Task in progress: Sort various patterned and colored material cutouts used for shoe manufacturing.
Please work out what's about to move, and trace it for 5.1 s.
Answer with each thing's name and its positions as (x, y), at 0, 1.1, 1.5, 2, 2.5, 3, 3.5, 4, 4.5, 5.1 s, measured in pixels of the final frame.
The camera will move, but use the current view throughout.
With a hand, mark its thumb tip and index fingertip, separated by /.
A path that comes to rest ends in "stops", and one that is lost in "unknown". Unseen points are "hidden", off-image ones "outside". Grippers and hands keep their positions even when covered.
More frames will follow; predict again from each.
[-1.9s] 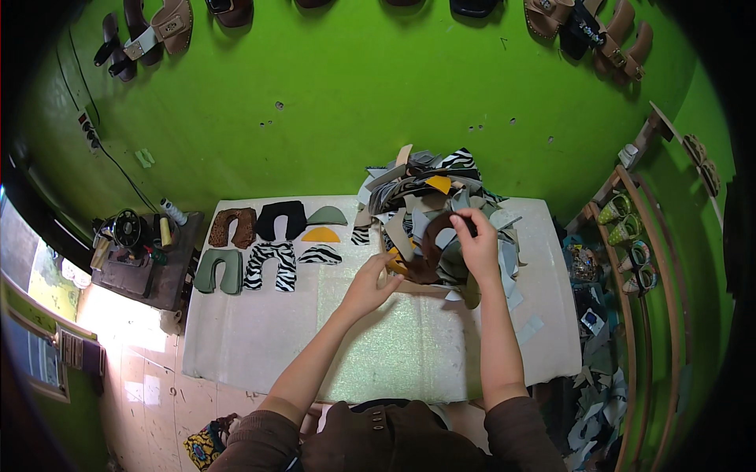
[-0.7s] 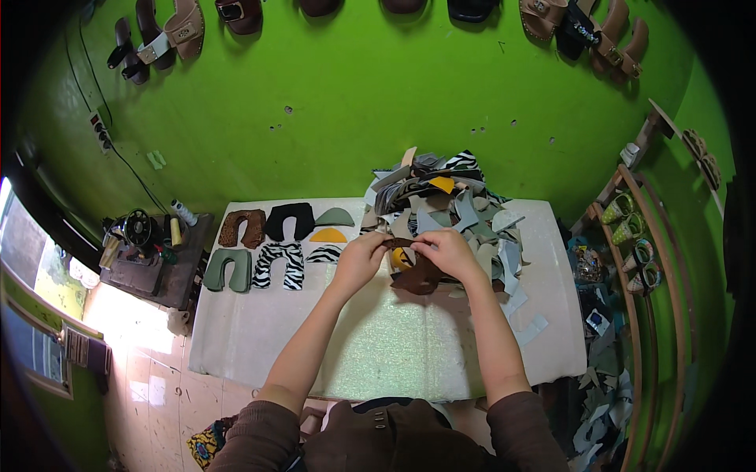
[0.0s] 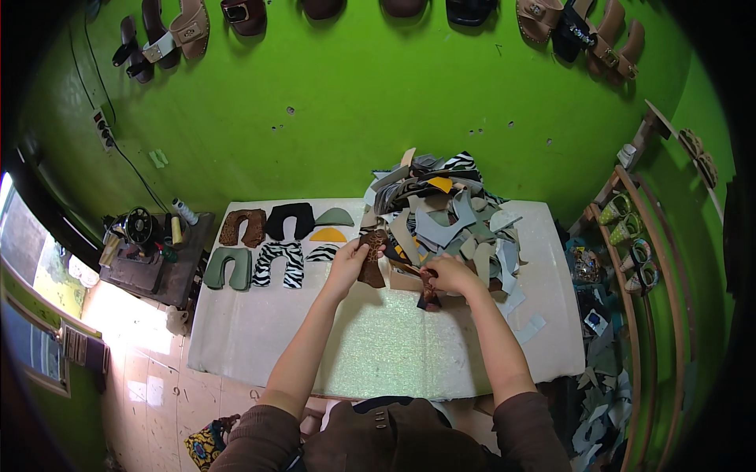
brown leopard-print U-shaped cutout: (380, 256) (384, 242) (384, 245) (383, 248) (386, 257) (378, 270) (388, 261) (407, 269) (391, 273) (381, 272)
left hand: (367, 244)/(376, 241) (381, 246)/(392, 249) (374, 242)/(387, 240) (376, 237)/(384, 239) (380, 248)/(382, 255) (387, 268)/(393, 268) (373, 250)/(386, 253) (381, 251)/(397, 249) (390, 267)/(393, 272) (359, 265)/(365, 272)
right hand: (435, 278)/(426, 270) (386, 278)/(389, 262) (388, 284)/(393, 278) (396, 289)/(396, 282) (405, 263)/(402, 265) (407, 262)/(405, 241) (416, 248)/(413, 241) (427, 236)/(416, 241) (413, 263)/(415, 238) (402, 278)/(398, 279)

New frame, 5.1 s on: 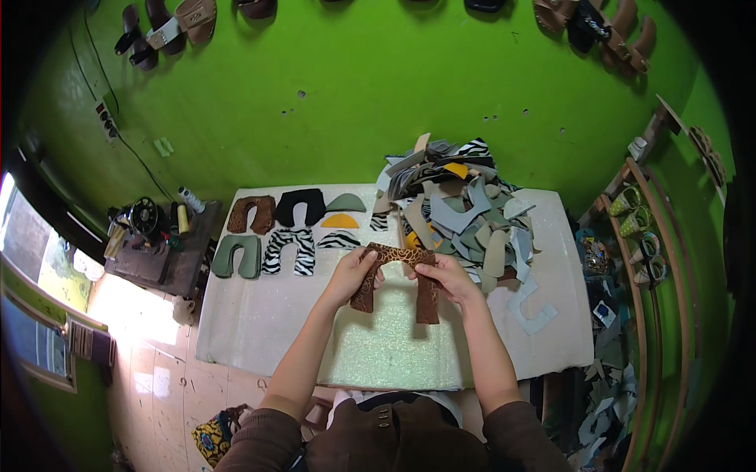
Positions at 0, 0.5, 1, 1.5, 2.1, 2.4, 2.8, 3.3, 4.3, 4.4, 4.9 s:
brown leopard-print U-shaped cutout: (397, 260) (333, 265) (260, 249) (254, 215) (256, 204) (259, 206) (252, 208) stops
left hand: (374, 251)/(380, 259) (312, 269)/(315, 278) (245, 258)/(250, 261) (240, 227)/(241, 229) (252, 218)/(246, 203) (261, 224)/(257, 206) (257, 241)/(253, 223) (299, 286)/(297, 267) (411, 275)/(406, 254) (416, 270)/(412, 248) (425, 254)/(425, 234)
right hand: (418, 265)/(413, 266) (359, 260)/(355, 263) (282, 246)/(280, 248) (275, 220)/(275, 219) (271, 214)/(276, 201) (266, 222)/(272, 204) (265, 241)/(262, 226) (311, 287)/(310, 271) (440, 272)/(441, 255) (444, 269)/(444, 253) (456, 233)/(456, 226)

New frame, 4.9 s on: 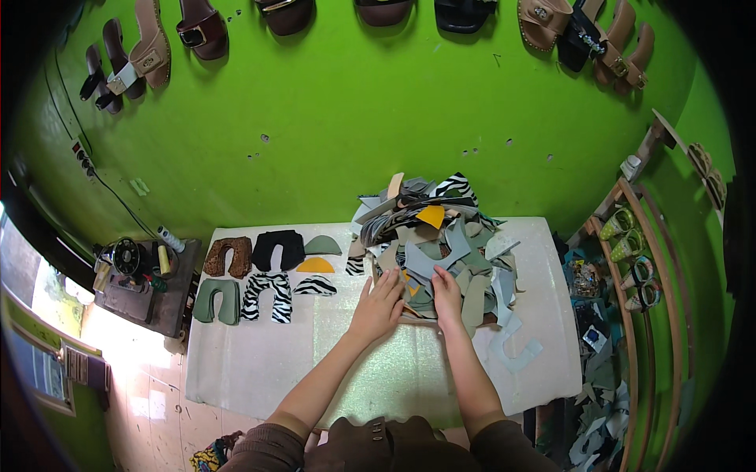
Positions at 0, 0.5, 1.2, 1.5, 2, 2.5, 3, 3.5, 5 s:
grey U-shaped cutout: (436, 260) (443, 265) (382, 321) (364, 325) (327, 330) (371, 333) (410, 323) (373, 340) (263, 339)
left hand: (401, 303)/(401, 282) (384, 297)/(385, 285) (369, 327)/(368, 321) (343, 326)/(343, 324) (304, 329)/(308, 330) (358, 332)/(362, 320) (398, 317)/(400, 302) (353, 344)/(356, 339) (278, 331)/(278, 320)
right hand: (435, 276)/(436, 268) (446, 270)/(447, 264) (411, 310)/(405, 294) (393, 319)/(388, 314) (352, 326)/(350, 321) (393, 334)/(397, 331) (434, 326)/(435, 320) (403, 334)/(404, 331) (335, 347)/(331, 339)

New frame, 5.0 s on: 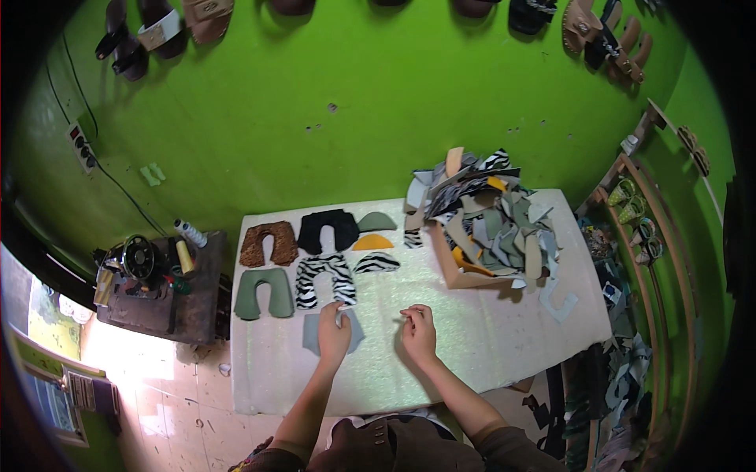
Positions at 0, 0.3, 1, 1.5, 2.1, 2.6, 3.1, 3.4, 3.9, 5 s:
grey U-shaped cutout: hidden hidden (494, 241) (485, 216) (504, 227) (482, 257) (443, 255) (437, 255) (467, 258) (486, 256)
grey U-shaped cutout: hidden hidden hidden hidden hidden hidden (468, 232) (472, 225) (506, 203) (499, 261)
left hand: (343, 315)/(341, 304) (432, 280)/(432, 271) (485, 242)/(477, 241) (479, 218)/(471, 219) (486, 248)/(486, 246) (464, 257)/(467, 256) (436, 243)/(446, 245) (432, 243)/(441, 243) (456, 240)/(468, 244) (474, 243)/(490, 255)
right hand: (408, 321)/(404, 314) (482, 273)/(479, 263) (512, 242)/(512, 233) (498, 230)/(499, 225) (513, 221)/(511, 221) (513, 249)/(510, 249) (478, 238)/(480, 236) (479, 222)/(478, 229) (516, 215)/(513, 218) (506, 256)/(501, 256)

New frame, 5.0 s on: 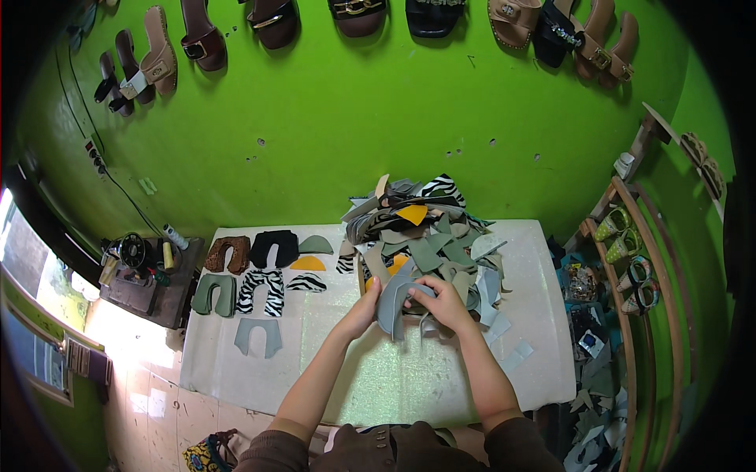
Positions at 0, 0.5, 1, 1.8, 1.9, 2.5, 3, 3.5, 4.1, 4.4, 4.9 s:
grey U-shaped cutout: (391, 290) (398, 295) (398, 294) (348, 317) (343, 319) (277, 341) (260, 334) (265, 332) (256, 327) (260, 329) (253, 330)
grey U-shaped cutout: (403, 297) (406, 293) (404, 294) (349, 315) (344, 317) (278, 339) (260, 333) (265, 331) (256, 326) (260, 328) (253, 329)
left hand: (373, 275)/(402, 290) (379, 283)/(402, 293) (394, 295)/(398, 303) (333, 322)/(341, 319) (329, 325)/(336, 322) (271, 347)/(278, 346) (252, 343)/(259, 341) (256, 341)/(262, 338) (255, 334)/(255, 322) (262, 335)/(262, 324) (252, 331)/(248, 327)
right hand: (410, 293)/(409, 293) (415, 290)/(415, 290) (409, 298)/(413, 285) (369, 312)/(370, 311) (364, 313)/(365, 313) (293, 346)/(306, 336) (284, 340)/(289, 340) (291, 340)/(296, 338) (282, 337)/(288, 327) (284, 335)/(289, 330) (279, 331)/(282, 328)

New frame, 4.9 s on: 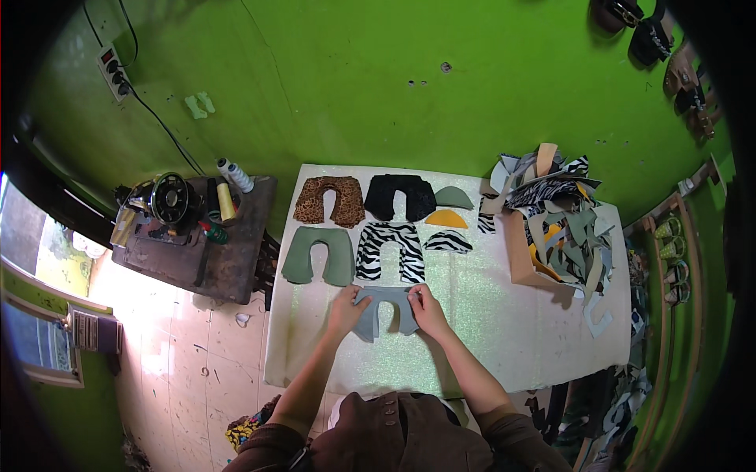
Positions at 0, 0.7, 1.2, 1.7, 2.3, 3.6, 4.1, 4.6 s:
pale grey cutout: hidden hidden hidden hidden hidden hidden (551, 250) (567, 235)
left hand: (369, 298)/(360, 293) (374, 301)/(366, 290) (382, 305)/(380, 287) (382, 303)/(380, 290) (378, 300)/(373, 291) (455, 310)/(452, 289) (542, 253)/(540, 243) (556, 245)/(552, 231)
right hand: (410, 298)/(411, 294) (414, 297)/(418, 288) (398, 303)/(402, 291) (401, 301)/(406, 294) (407, 302)/(411, 292) (472, 318)/(472, 303) (555, 241)/(554, 235) (580, 226)/(577, 222)

